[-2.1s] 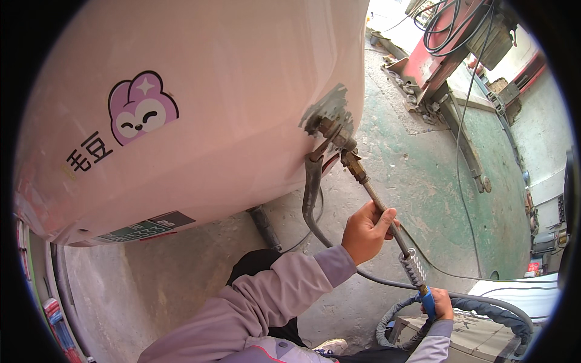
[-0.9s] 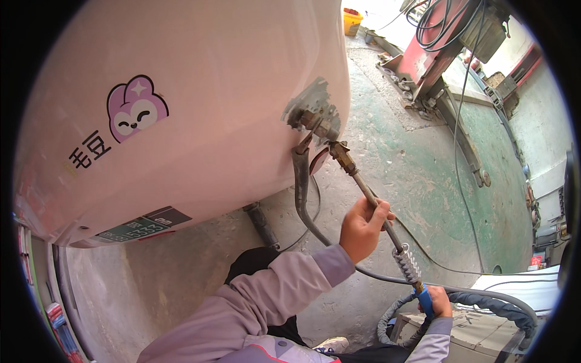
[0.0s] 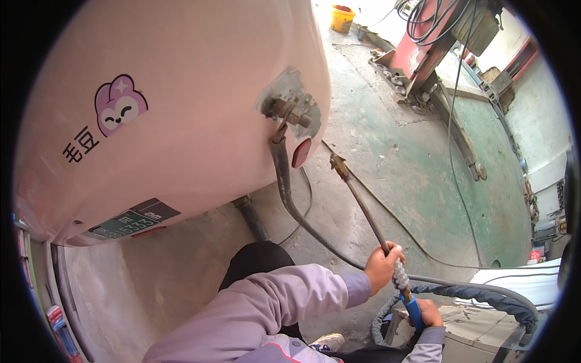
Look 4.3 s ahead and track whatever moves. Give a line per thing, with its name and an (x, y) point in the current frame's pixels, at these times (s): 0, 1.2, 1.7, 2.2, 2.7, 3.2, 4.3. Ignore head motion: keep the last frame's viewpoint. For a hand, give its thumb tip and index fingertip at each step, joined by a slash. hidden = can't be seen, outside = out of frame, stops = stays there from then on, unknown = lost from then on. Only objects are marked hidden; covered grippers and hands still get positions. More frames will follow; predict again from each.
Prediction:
slide-hammer dent puller with blue handle: (379, 237) (371, 224) (371, 225) (367, 223) (369, 224) (369, 227) (376, 224)
left hand: (399, 249)/(400, 253) (394, 247)/(393, 249) (394, 246)/(393, 249) (383, 218)/(382, 224) (385, 221)/(385, 227) (336, 171)/(351, 197) (384, 198)/(369, 196)
right hand: (415, 300)/(409, 307) (405, 295)/(399, 302) (403, 300)/(401, 307) (402, 302)/(400, 308) (402, 304)/(400, 312) (402, 301)/(398, 309) (390, 305)/(385, 311)

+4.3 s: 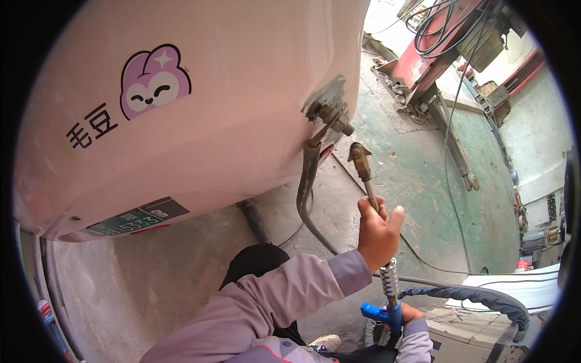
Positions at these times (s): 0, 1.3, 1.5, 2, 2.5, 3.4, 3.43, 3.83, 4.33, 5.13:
slide-hammer dent puller with blue handle: (379, 229) (374, 227) (374, 228) (370, 229) (370, 229) (365, 230) (366, 229) (369, 232) (364, 229) (367, 226)
left hand: (395, 205)/(379, 202) (383, 206)/(376, 203) (396, 243)/(395, 249) (396, 239)/(394, 254) (393, 224)/(392, 241) (377, 195)/(369, 199) (377, 195)/(369, 199) (382, 204)/(373, 202) (375, 202)/(366, 200) (377, 203)/(369, 200)
right hand: (387, 307)/(383, 313) (389, 306)/(386, 312) (390, 304)/(386, 311) (388, 307)/(386, 314) (390, 305)/(387, 313) (384, 300)/(378, 305) (387, 299)/(380, 304) (375, 314)/(371, 321) (374, 313)/(370, 319) (378, 313)/(376, 320)

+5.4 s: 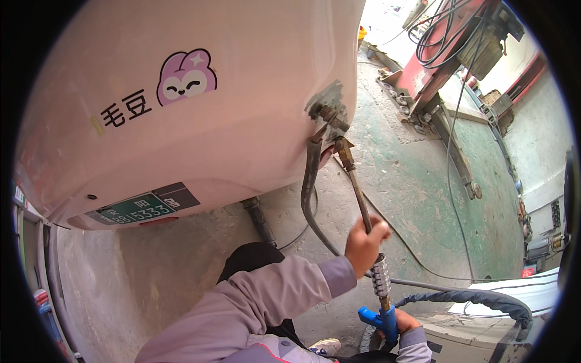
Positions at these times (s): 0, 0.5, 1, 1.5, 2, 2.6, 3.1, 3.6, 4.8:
left hand: (385, 227)/(382, 231) (390, 225)/(388, 240) (390, 221)/(387, 235) (367, 182)/(367, 213) (360, 191)/(368, 215) (366, 201)/(372, 217) (362, 199)/(369, 217) (361, 205)/(375, 222) (399, 257)/(396, 268)
right hand: (381, 316)/(378, 323) (384, 317)/(380, 323) (385, 314)/(381, 320) (406, 303)/(398, 312) (394, 306)/(387, 315) (385, 318)/(383, 325) (384, 318)/(384, 324) (385, 319)/(386, 325) (388, 319)/(387, 327)

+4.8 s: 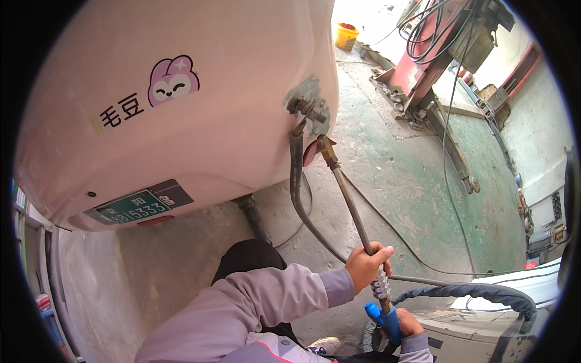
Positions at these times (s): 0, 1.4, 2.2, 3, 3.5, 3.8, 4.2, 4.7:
left hand: (391, 250)/(389, 262) (383, 240)/(380, 255) (373, 218)/(377, 239) (373, 218)/(375, 231) (372, 203)/(359, 235) (368, 200)/(355, 232) (368, 200)/(359, 231) (389, 237)/(394, 253)
right hand: (385, 315)/(385, 324) (382, 317)/(382, 325) (385, 316)/(383, 327) (384, 323)/(385, 316) (384, 326)/(386, 319) (385, 327)/(388, 318) (395, 319)/(397, 313) (412, 303)/(405, 307)

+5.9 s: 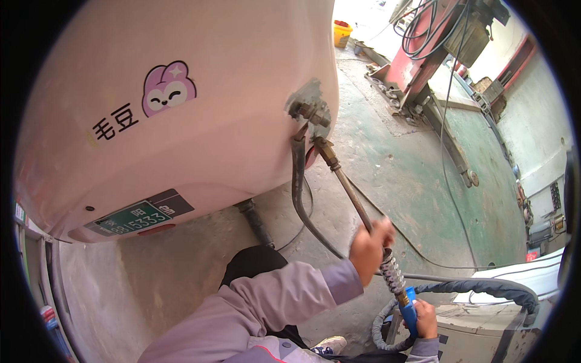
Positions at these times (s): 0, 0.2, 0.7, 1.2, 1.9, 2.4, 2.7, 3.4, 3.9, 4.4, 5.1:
slide-hammer dent puller with blue handle: (369, 225) (368, 229) (366, 226) (375, 232) (371, 229) (377, 227) (375, 225) (372, 225) (368, 231) (356, 242) (367, 233)
left hand: (379, 220)/(384, 231) (357, 180)/(354, 207) (367, 194)/(367, 205) (367, 193)/(371, 219) (356, 186)/(365, 202) (368, 200)/(384, 215) (386, 208)/(393, 229) (385, 216)/(389, 228) (346, 172)/(351, 199) (347, 169)/(353, 195) (353, 165)/(358, 202)
right hand: (416, 301)/(412, 305) (417, 303)/(424, 299) (409, 302)/(403, 311) (398, 313)/(394, 321) (399, 308)/(396, 315) (413, 308)/(408, 313) (413, 308)/(408, 312) (410, 307)/(404, 311) (408, 303)/(407, 313) (391, 312)/(383, 326) (400, 316)/(398, 323)

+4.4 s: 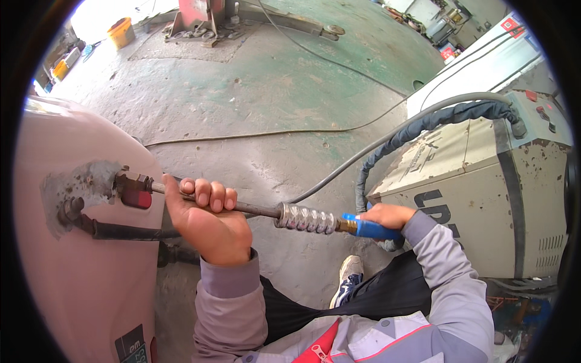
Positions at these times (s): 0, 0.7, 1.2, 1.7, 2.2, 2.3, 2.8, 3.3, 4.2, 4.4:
slide-hammer dent puller with blue handle: (254, 210) (258, 187) (292, 202) (268, 211) (265, 215) (263, 215) (266, 216) (269, 217) (263, 214) (261, 216)
left hand: (160, 181)/(190, 195) (163, 168)/(203, 194) (227, 182)/(258, 188) (207, 176)/(237, 184) (201, 180)/(229, 189) (200, 181)/(228, 190) (200, 181)/(229, 191) (203, 179)/(232, 189) (197, 180)/(227, 186) (194, 181)/(224, 187)
right hand: (360, 216)/(368, 229) (372, 212)/(378, 217) (384, 239)/(385, 244) (409, 228)/(400, 221) (449, 335)/(456, 319) (450, 337)/(451, 321) (450, 323)/(447, 324) (441, 310)/(445, 306) (348, 251)/(360, 264) (341, 251)/(345, 270)

